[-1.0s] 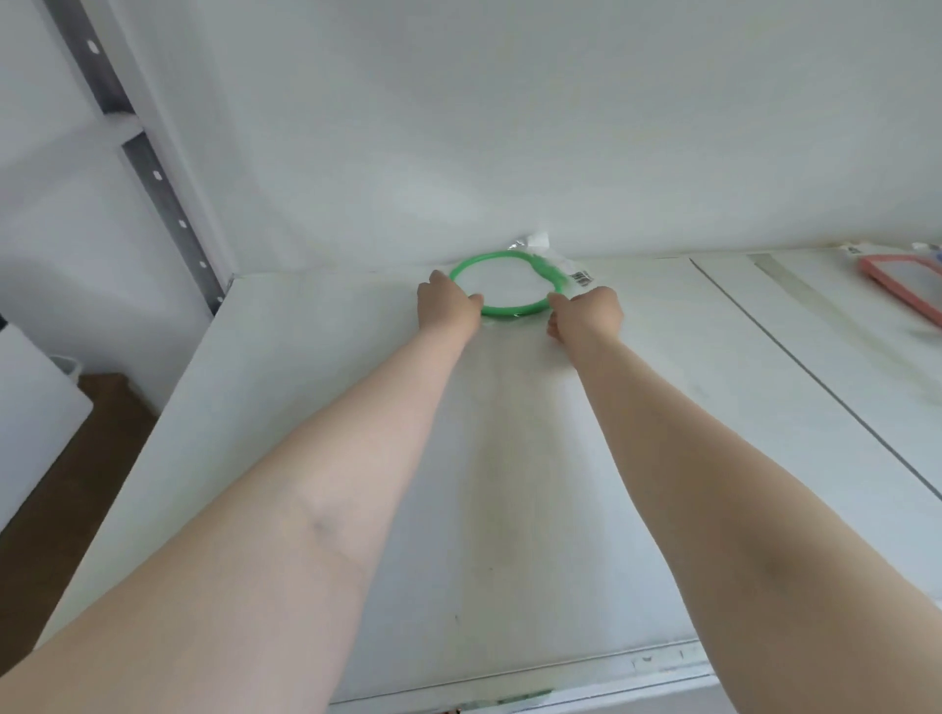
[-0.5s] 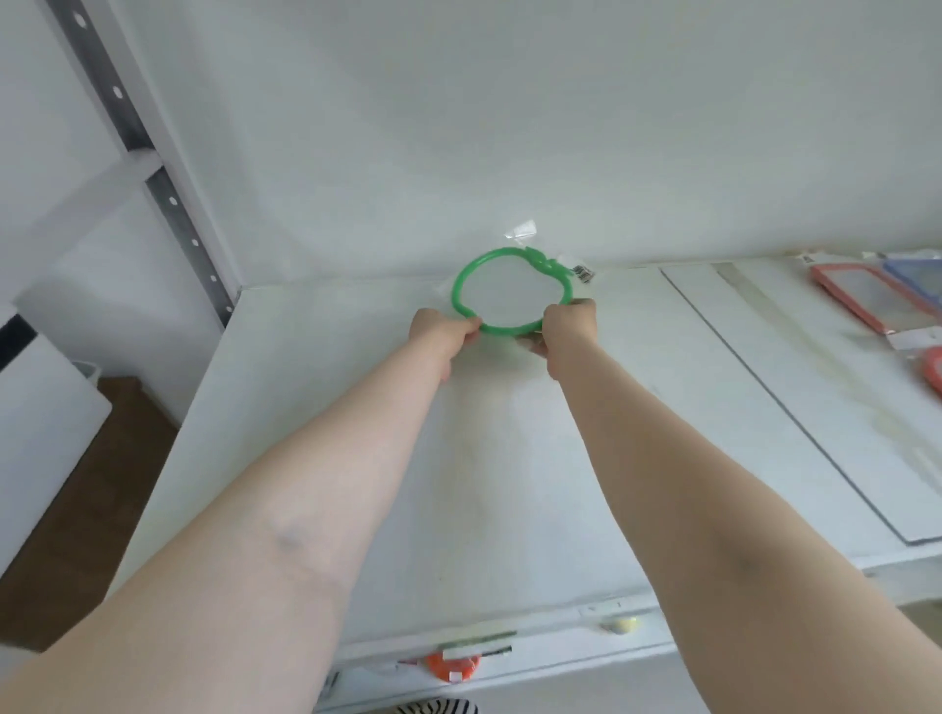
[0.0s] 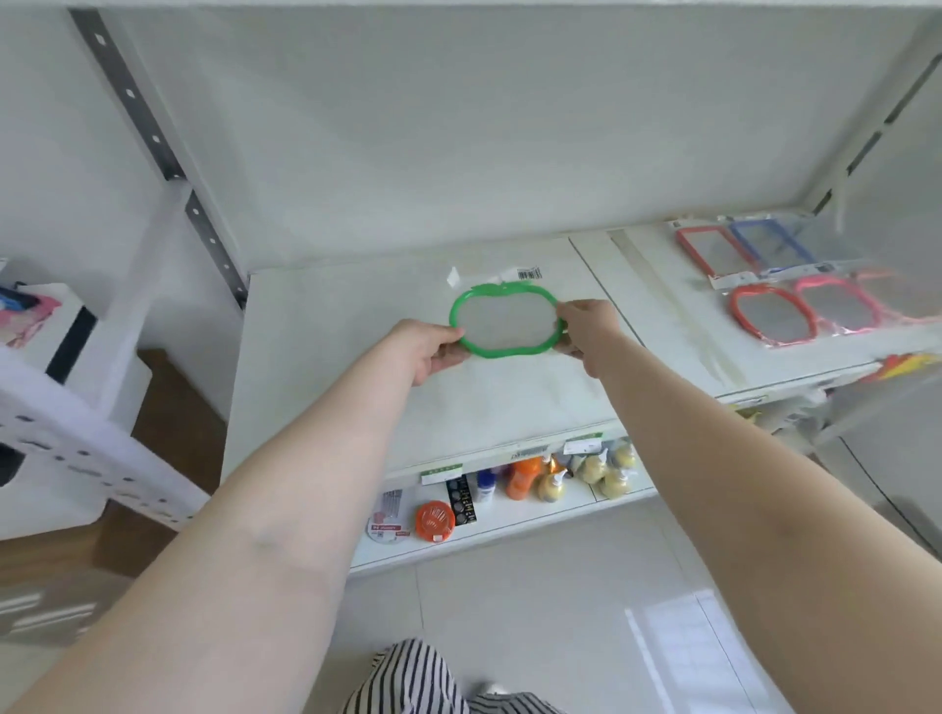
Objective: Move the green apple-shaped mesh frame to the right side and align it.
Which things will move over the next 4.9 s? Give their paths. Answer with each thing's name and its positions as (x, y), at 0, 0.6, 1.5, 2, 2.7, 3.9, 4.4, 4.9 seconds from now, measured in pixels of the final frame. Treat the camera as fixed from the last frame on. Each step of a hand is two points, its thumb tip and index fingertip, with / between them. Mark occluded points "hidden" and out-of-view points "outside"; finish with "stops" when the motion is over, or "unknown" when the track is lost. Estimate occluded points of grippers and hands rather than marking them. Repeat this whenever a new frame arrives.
green apple-shaped mesh frame: (506, 319) (555, 428) (823, 499) (824, 409) (790, 302) (706, 318) stops
left hand: (463, 338)/(462, 339) (505, 433)/(504, 437) (778, 520)/(759, 506) (790, 422)/(765, 416) (766, 312)/(744, 312) (680, 331)/(664, 329) (698, 323)/(675, 313) (737, 337)/(698, 309)
right hand: (557, 313)/(554, 314) (618, 463)/(622, 473) (906, 536)/(891, 524) (890, 435)/(882, 434) (831, 315)/(849, 316) (745, 326)/(752, 327) (780, 318)/(781, 323) (772, 331)/(777, 316)

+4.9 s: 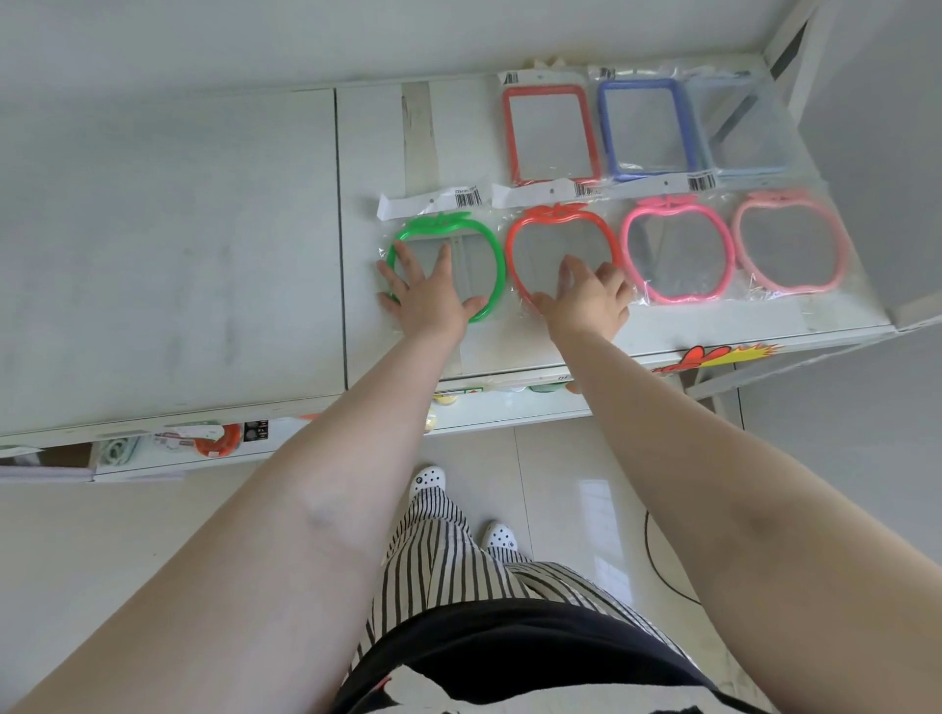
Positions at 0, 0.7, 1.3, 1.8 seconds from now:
left hand: (480, 297)/(442, 244) (618, 257)/(597, 199) (707, 292)/(658, 222) (704, 291)/(659, 221)
right hand: (537, 292)/(562, 267) (703, 254)/(741, 240) (759, 267)/(800, 240) (751, 273)/(790, 254)

